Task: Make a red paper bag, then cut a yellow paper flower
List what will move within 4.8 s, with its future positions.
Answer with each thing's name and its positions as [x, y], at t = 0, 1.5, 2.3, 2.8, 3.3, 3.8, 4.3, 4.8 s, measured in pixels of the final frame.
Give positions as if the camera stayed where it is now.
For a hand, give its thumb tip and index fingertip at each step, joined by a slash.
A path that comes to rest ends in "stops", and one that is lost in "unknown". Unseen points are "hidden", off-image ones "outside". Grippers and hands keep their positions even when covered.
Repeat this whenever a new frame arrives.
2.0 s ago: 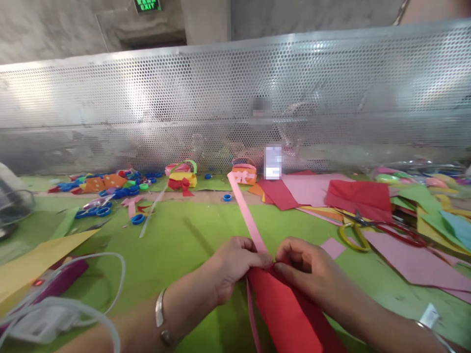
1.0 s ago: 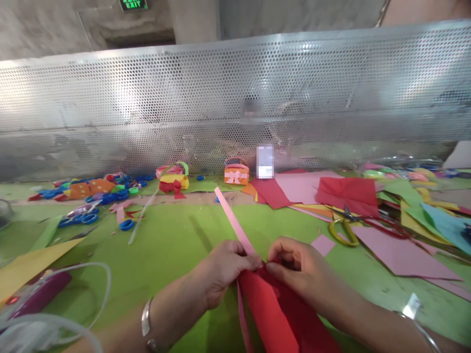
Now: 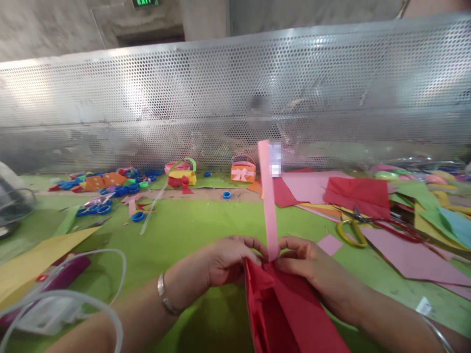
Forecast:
red paper bag: [287, 312] [291, 318] [277, 211] [263, 221] [264, 224] [269, 229] [269, 222] [247, 222]
narrow pink paper strip: [269, 206] [316, 318] [259, 245] [234, 223] [235, 222] [238, 225] [245, 217] [237, 213]
left hand: [262, 270]/[268, 256] [274, 242]/[267, 258] [239, 224]/[242, 224] [264, 226]/[258, 223] [251, 220]/[250, 225] [253, 222]/[255, 227] [244, 215]/[248, 221] [237, 212]/[240, 210]
right hand: [273, 265]/[272, 257] [278, 264]/[280, 267] [296, 215]/[302, 213] [274, 235]/[274, 233] [273, 236]/[277, 241] [277, 241]/[283, 241] [277, 231]/[282, 239] [335, 232]/[336, 239]

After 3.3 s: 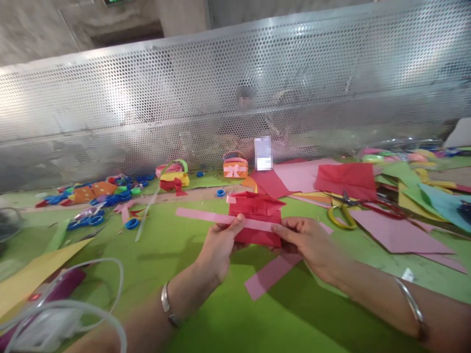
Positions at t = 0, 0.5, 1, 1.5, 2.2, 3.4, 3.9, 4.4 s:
red paper bag: [256, 218] [262, 222] [262, 216] [240, 218] [239, 285] [242, 299] [241, 292] [251, 311]
narrow pink paper strip: [228, 220] [231, 222] [238, 214] [230, 210] [252, 263] [238, 260] [235, 257] [242, 281]
yellow-handled scissors: [340, 214] [340, 214] [340, 214] [340, 214] [340, 214] hidden hidden [303, 282]
blue hot glue gun: [465, 211] [465, 211] [465, 211] [465, 211] outside hidden hidden hidden
left hand: [244, 215]/[244, 220] [246, 217]/[248, 222] [237, 212]/[241, 217] [230, 210]/[233, 206] [252, 271]/[250, 273] [248, 253]/[247, 255] [250, 245]/[246, 247] [258, 265]/[255, 265]
right hand: [265, 228]/[270, 233] [269, 233]/[276, 233] [269, 224]/[275, 230] [322, 218]/[323, 225] outside unknown

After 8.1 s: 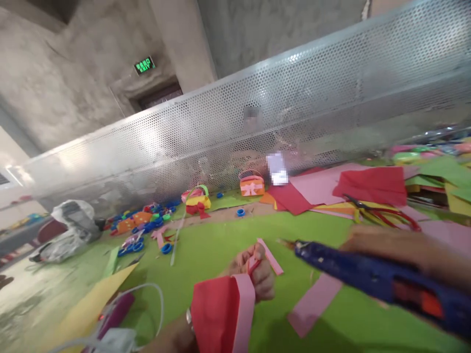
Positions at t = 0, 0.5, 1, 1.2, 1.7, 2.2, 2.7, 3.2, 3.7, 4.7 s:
red paper bag: [219, 312] [222, 317] [224, 322] [223, 321] [222, 322] [222, 321] [221, 320] [228, 298] [251, 302] [293, 309]
narrow pink paper strip: [245, 309] [248, 314] [252, 321] [250, 323] [250, 324] [248, 325] [247, 326] [259, 305] [263, 299] [269, 289]
blue hot glue gun: hidden [353, 315] [355, 323] [354, 321] [357, 325] [357, 323] [357, 321] hidden hidden hidden
left hand: [242, 268]/[258, 262] [256, 263]/[263, 267] [260, 273]/[268, 271] [258, 273]/[267, 274] [257, 280]/[270, 277] unknown

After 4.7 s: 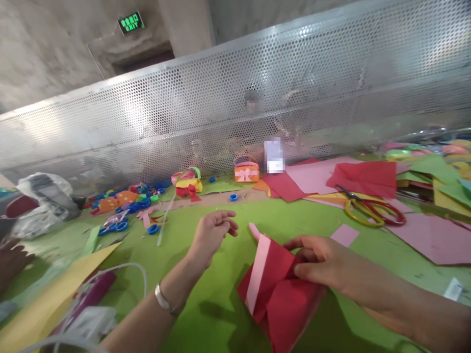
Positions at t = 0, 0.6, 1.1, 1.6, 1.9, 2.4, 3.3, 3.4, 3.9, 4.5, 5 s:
red paper bag: [281, 291] [280, 271] [283, 275] [286, 289] [287, 292] [285, 296] [286, 323] [286, 327] [276, 330] [287, 336] [282, 322]
narrow pink paper strip: [258, 273] [244, 238] [251, 243] [257, 253] [259, 254] [265, 262] [271, 267] [269, 267] [275, 268] [290, 281] [296, 268]
left hand: [231, 225]/[236, 216] [245, 223]/[247, 232] [283, 280]/[271, 231] [297, 290]/[286, 265] [296, 285]/[289, 259] [291, 298]/[288, 268] [302, 329]/[295, 298] [309, 324]/[300, 303] [297, 304]/[294, 320] [301, 321]/[325, 340] [293, 292]/[309, 282]
right hand: [288, 268]/[277, 251] [289, 255]/[293, 260] [288, 255]/[294, 261] [284, 250]/[299, 269] [288, 255]/[290, 261] [297, 270]/[293, 272] [303, 286]/[293, 282] [300, 281]/[295, 283] [295, 298]/[283, 272] [301, 312]/[281, 304] [294, 280]/[298, 282]

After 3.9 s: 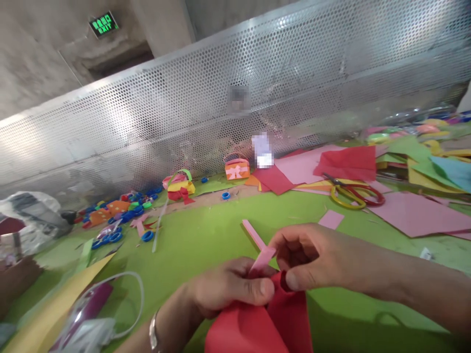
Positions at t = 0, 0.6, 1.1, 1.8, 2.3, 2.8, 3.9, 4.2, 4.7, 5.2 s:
red paper bag: [263, 319] [273, 322] [269, 310] [260, 297] [269, 293] [277, 295] [283, 283] [285, 289] [264, 298] [259, 280]
narrow pink paper strip: [262, 261] [276, 272] [282, 258] [294, 319] [300, 311] [312, 318] [315, 304] [309, 316] [234, 287] [231, 236]
left hand: [279, 292]/[281, 307] [282, 307]/[310, 321] [275, 281]/[294, 270] [263, 249]/[292, 277] [267, 249]/[297, 279] [279, 256]/[300, 262] [286, 262]/[293, 284] [290, 272]/[307, 289] unknown
right hand: [280, 286]/[271, 264] [287, 299]/[268, 294] [280, 269]/[284, 271] [274, 250]/[276, 250] [281, 250]/[287, 255] [288, 251]/[291, 256] [299, 248]/[287, 254] [295, 257]/[290, 258] [297, 276]/[279, 264] [291, 275]/[290, 267]

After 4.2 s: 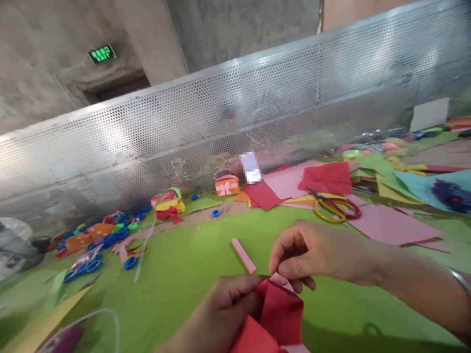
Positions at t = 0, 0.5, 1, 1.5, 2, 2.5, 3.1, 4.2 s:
red paper bag: [271, 318] [248, 331] [244, 309] [251, 250] [243, 249] [240, 245] [250, 233] [269, 241]
narrow pink paper strip: [294, 348] [218, 319] [216, 262] [231, 244] [222, 258] [222, 252] [231, 234] hidden
right hand: [279, 280]/[275, 281] [280, 302]/[264, 290] [274, 301]/[275, 292] [266, 281]/[262, 287] [262, 281]/[255, 299] [270, 269]/[267, 266] [268, 261]/[274, 255] [278, 237]/[276, 244]

